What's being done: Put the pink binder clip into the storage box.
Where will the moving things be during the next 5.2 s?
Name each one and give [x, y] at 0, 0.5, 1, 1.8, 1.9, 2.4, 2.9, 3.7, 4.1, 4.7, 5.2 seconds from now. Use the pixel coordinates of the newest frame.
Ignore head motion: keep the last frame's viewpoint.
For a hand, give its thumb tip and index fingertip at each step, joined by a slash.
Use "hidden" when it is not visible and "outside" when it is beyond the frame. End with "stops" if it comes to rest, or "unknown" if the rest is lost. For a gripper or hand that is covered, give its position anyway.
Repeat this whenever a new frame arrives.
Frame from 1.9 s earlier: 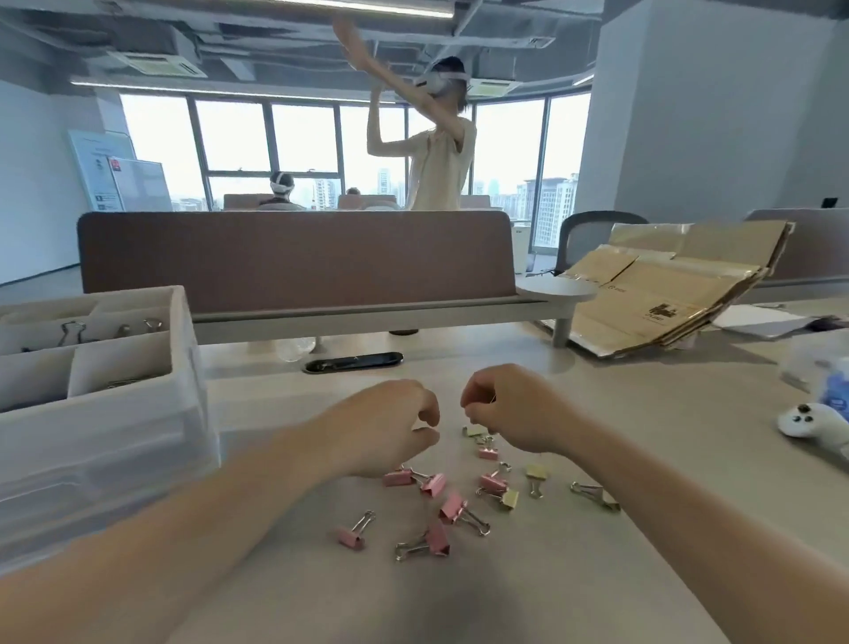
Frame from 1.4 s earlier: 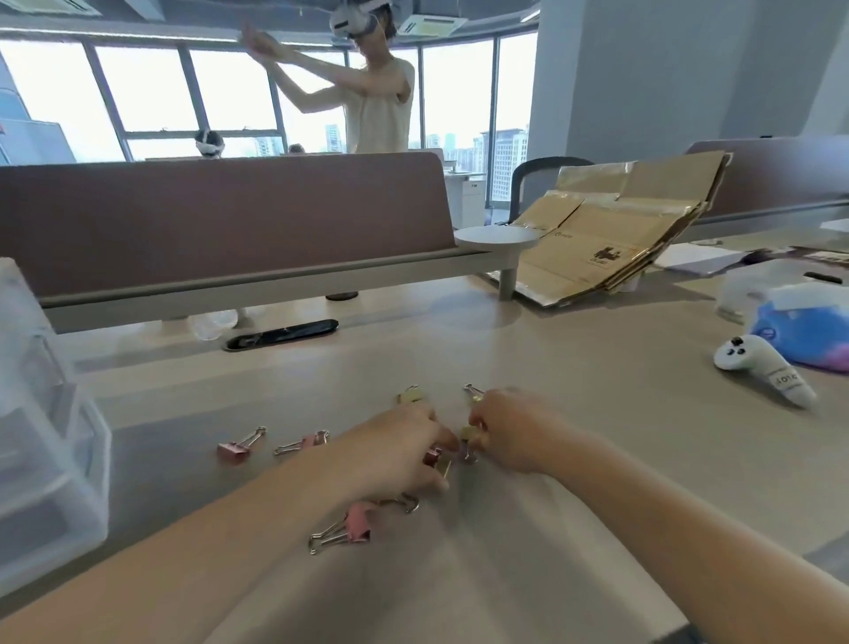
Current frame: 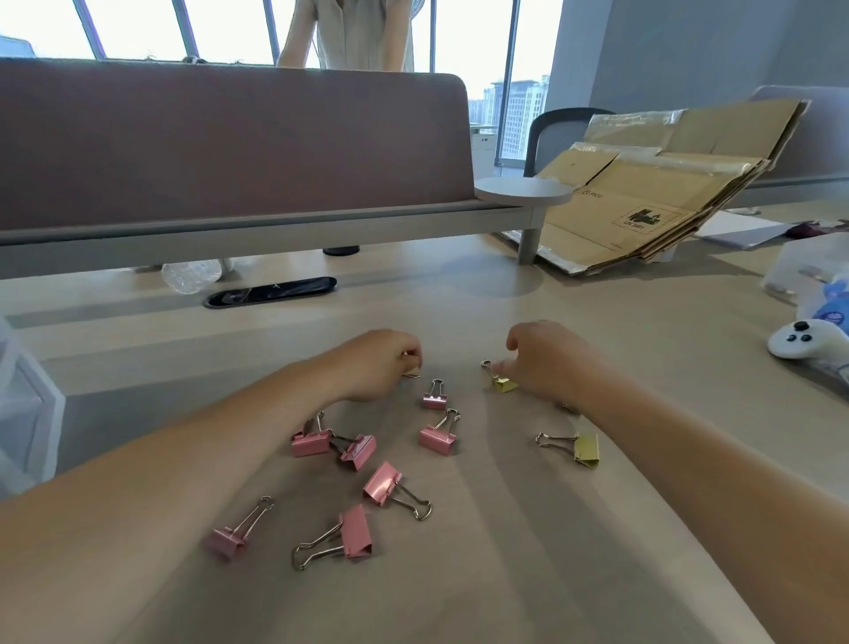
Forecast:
yellow binder clip: [501, 381] [519, 353] [593, 397] [569, 432] [513, 427] hidden outside outside outside outside outside
yellow binder clip: [410, 364] [459, 376] hidden hidden hidden hidden hidden hidden hidden hidden hidden
left hand: [411, 354]/[416, 367] [449, 348]/[471, 364] [576, 438]/[568, 420] [544, 454]/[515, 444] [495, 447]/[465, 440] outside outside outside outside outside outside
right hand: [498, 360]/[514, 353] [516, 361]/[526, 358] [556, 411]/[576, 388] [533, 424]/[562, 455] [492, 419]/[518, 453] outside outside outside outside outside outside

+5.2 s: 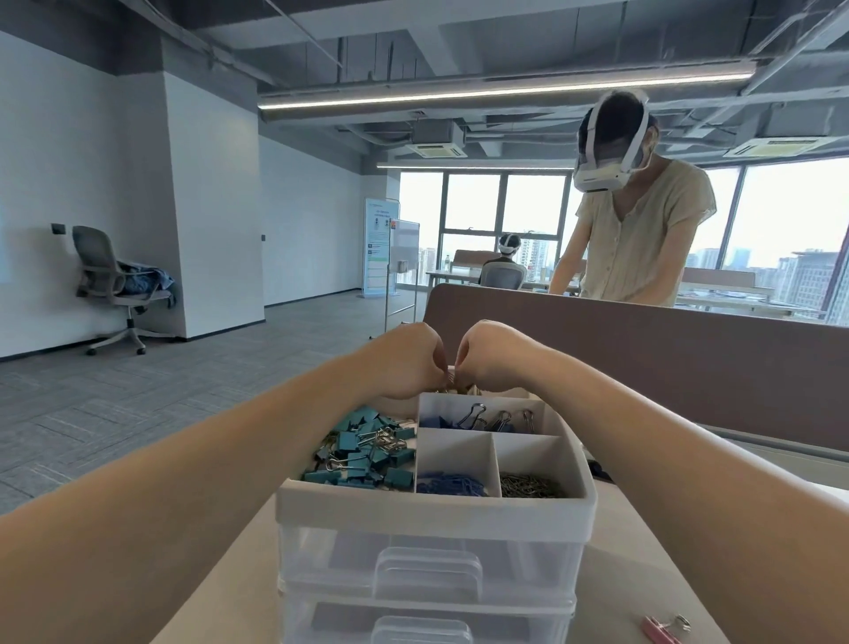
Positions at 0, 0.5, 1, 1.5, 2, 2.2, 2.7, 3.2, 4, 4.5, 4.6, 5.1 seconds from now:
pink binder clip: [662, 629] [662, 629] [662, 629] [662, 629] [662, 629] [662, 629] [671, 632] [679, 634] outside outside outside hidden
left hand: [449, 372]/[448, 376] [437, 371]/[439, 368] [445, 362]/[446, 365] [447, 363]/[448, 371] [526, 414]/[532, 431] [670, 499]/[659, 523] outside outside/[670, 629] outside outside outside outside
right hand: [458, 381]/[459, 374] [445, 367]/[462, 368] [472, 357]/[467, 378] [467, 370]/[465, 374] [549, 395]/[547, 420] [679, 483]/[678, 512] outside outside outside outside outside outside

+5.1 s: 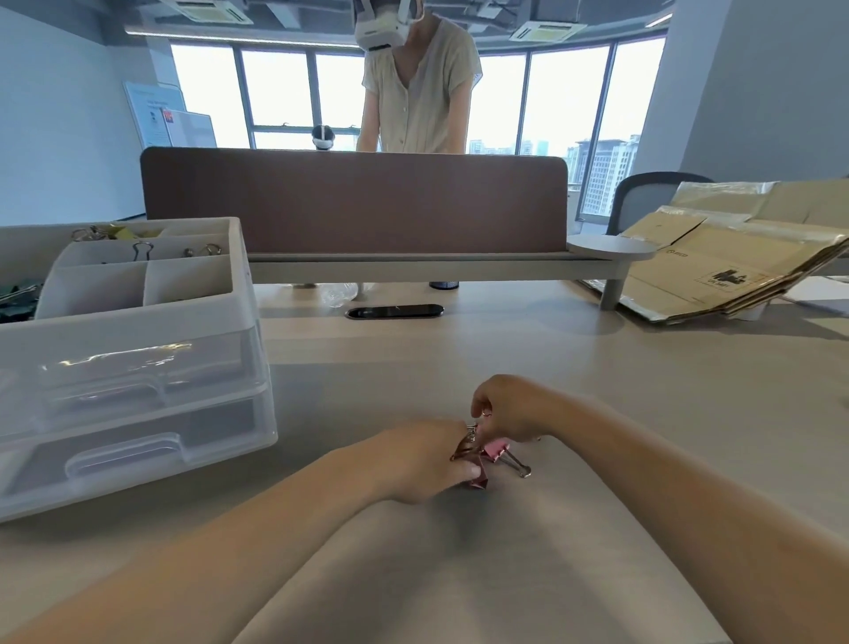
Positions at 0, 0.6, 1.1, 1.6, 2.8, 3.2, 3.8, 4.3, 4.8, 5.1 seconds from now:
large pink binder clip: [472, 471] [433, 415] [258, 217] [201, 177] [195, 207] hidden hidden hidden hidden hidden
large pink binder clip: [500, 451] [500, 451] [500, 451] [500, 451] [500, 451] [500, 451] [500, 451] [500, 451] [497, 448] [496, 418]
pink binder clip: [530, 426] [530, 426] [530, 426] [530, 426] [530, 426] [530, 426] [530, 426] [530, 426] [537, 425] [529, 397]
left hand: [481, 462]/[461, 459] [444, 426]/[431, 417] [259, 226]/[239, 230] [203, 186]/[193, 198] [182, 211]/[170, 220] [165, 193]/[179, 194] [344, 257]/[337, 271] [504, 430]/[515, 399] [495, 452]/[509, 440] [500, 427]/[490, 418]
right hand: [468, 440]/[476, 417] [446, 406]/[466, 402] [275, 247]/[306, 257] [200, 207]/[219, 200] [204, 217]/[206, 222] [219, 200]/[203, 198] [368, 280]/[356, 285] [552, 399]/[527, 396] [529, 422]/[523, 418] [533, 393]/[546, 391]

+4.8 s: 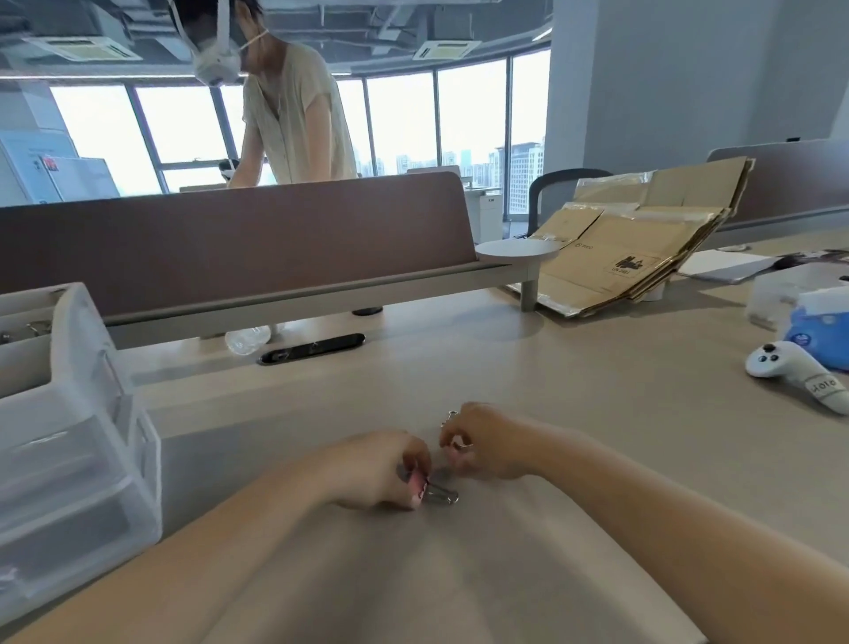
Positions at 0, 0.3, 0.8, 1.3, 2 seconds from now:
large pink binder clip: [422, 487] [419, 452] [420, 458] [336, 448] outside
pink binder clip: [459, 454] [449, 423] [410, 424] [355, 424] outside
left hand: [414, 497]/[429, 478] [419, 465]/[410, 456] [418, 474]/[411, 461] [341, 445]/[334, 449] outside
right hand: [448, 453]/[445, 449] [452, 419]/[465, 414] [445, 431]/[451, 429] [368, 421]/[359, 420] outside

